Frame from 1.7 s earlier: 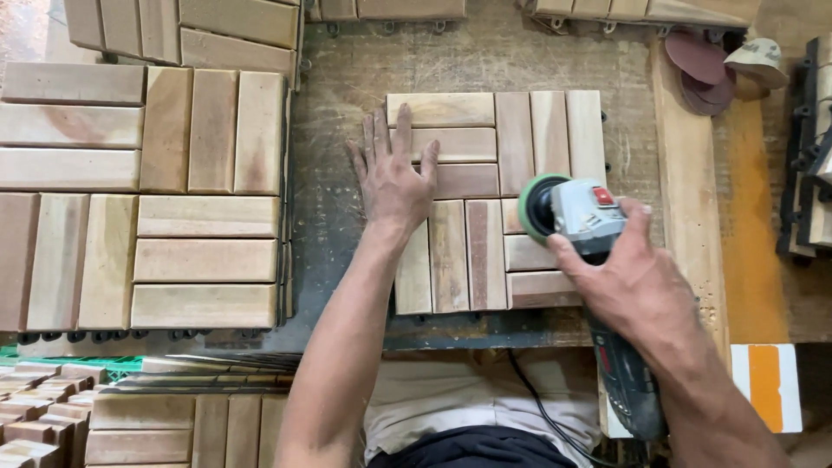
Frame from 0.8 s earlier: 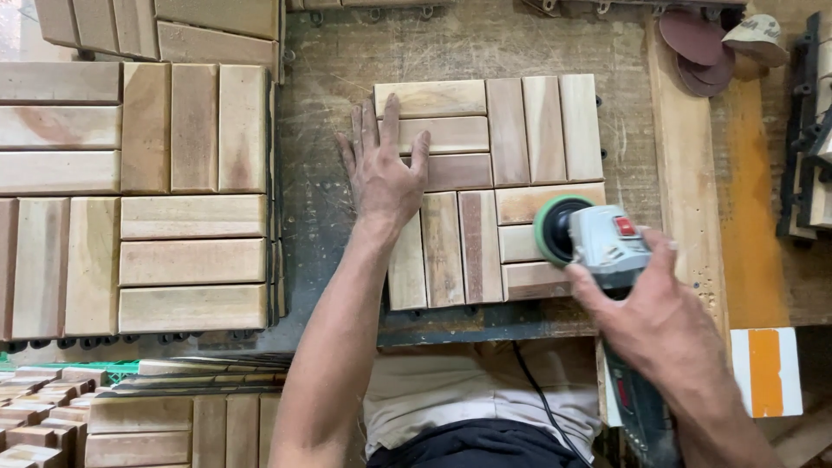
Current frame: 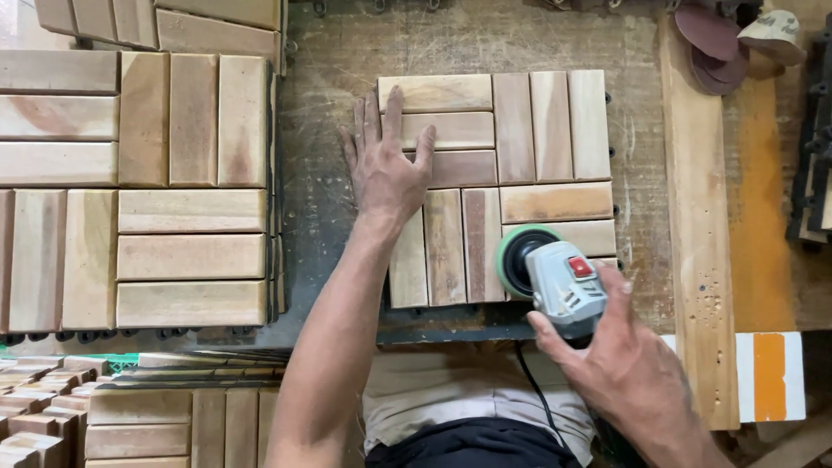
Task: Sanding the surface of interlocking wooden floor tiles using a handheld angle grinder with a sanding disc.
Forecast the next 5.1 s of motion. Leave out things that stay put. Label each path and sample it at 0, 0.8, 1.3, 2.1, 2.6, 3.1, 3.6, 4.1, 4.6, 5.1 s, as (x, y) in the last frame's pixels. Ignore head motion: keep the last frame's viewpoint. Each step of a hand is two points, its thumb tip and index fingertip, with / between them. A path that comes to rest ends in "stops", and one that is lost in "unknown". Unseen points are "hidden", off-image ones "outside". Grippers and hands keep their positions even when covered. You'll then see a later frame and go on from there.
angle grinder with green sanding pad: (581, 330) (586, 344) (606, 336) (650, 346) (629, 349) (592, 355) (551, 273) (548, 312) (548, 235) (563, 349)
left hand: (430, 129)/(396, 88) (431, 130)/(396, 89) (434, 128)/(393, 86) (434, 130)/(395, 88) (434, 130)/(393, 87) (436, 129)/(395, 87) (410, 123)/(392, 88) (408, 121)/(390, 86) (413, 124)/(394, 87) (454, 103)/(422, 67)
right hand: (538, 324)/(601, 268) (549, 346)/(609, 290) (564, 332)/(635, 281) (608, 329)/(688, 302) (550, 358)/(616, 300) (547, 355)/(609, 297) (504, 259)/(560, 206) (505, 315)/(559, 239) (499, 211)/(560, 153) (526, 352)/(581, 279)

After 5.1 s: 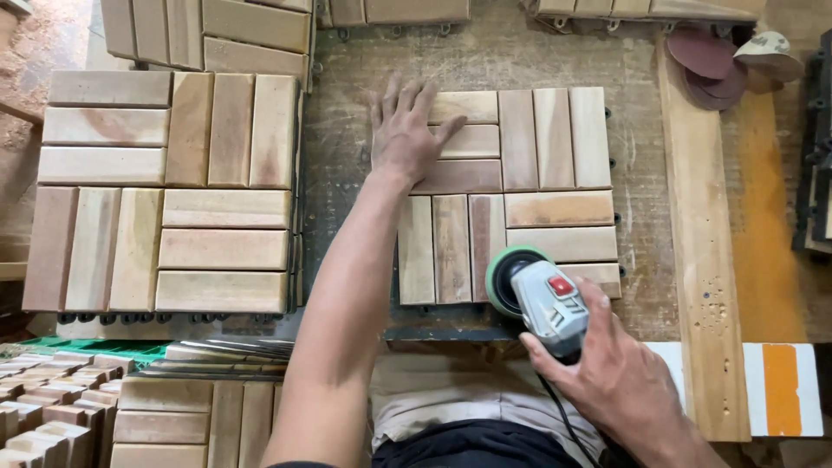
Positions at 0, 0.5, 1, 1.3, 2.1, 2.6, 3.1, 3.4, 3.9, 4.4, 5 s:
angle grinder with green sanding pad: (564, 343) (661, 336) (670, 331) (641, 318) (635, 297) (631, 290) (566, 302) (573, 302) (577, 298) (577, 307) (624, 317)
square slatted wooden floor tile: (503, 192) (503, 191) (508, 200) (503, 220) stops
left hand: (463, 115)/(435, 84) (442, 123)/(383, 106) (427, 227)/(389, 251) (434, 278)/(402, 307) (444, 152)/(399, 123) (438, 153)/(398, 124) stops
right hand: (528, 344)/(582, 277) (621, 314)/(685, 277) (626, 305)/(701, 278) (599, 296)/(672, 262) (594, 270)/(671, 244) (590, 264)/(667, 237) (524, 291)/(585, 244) (533, 295)/(600, 245) (536, 288)/(608, 243) (534, 306)/(605, 253) (585, 297)/(665, 269)

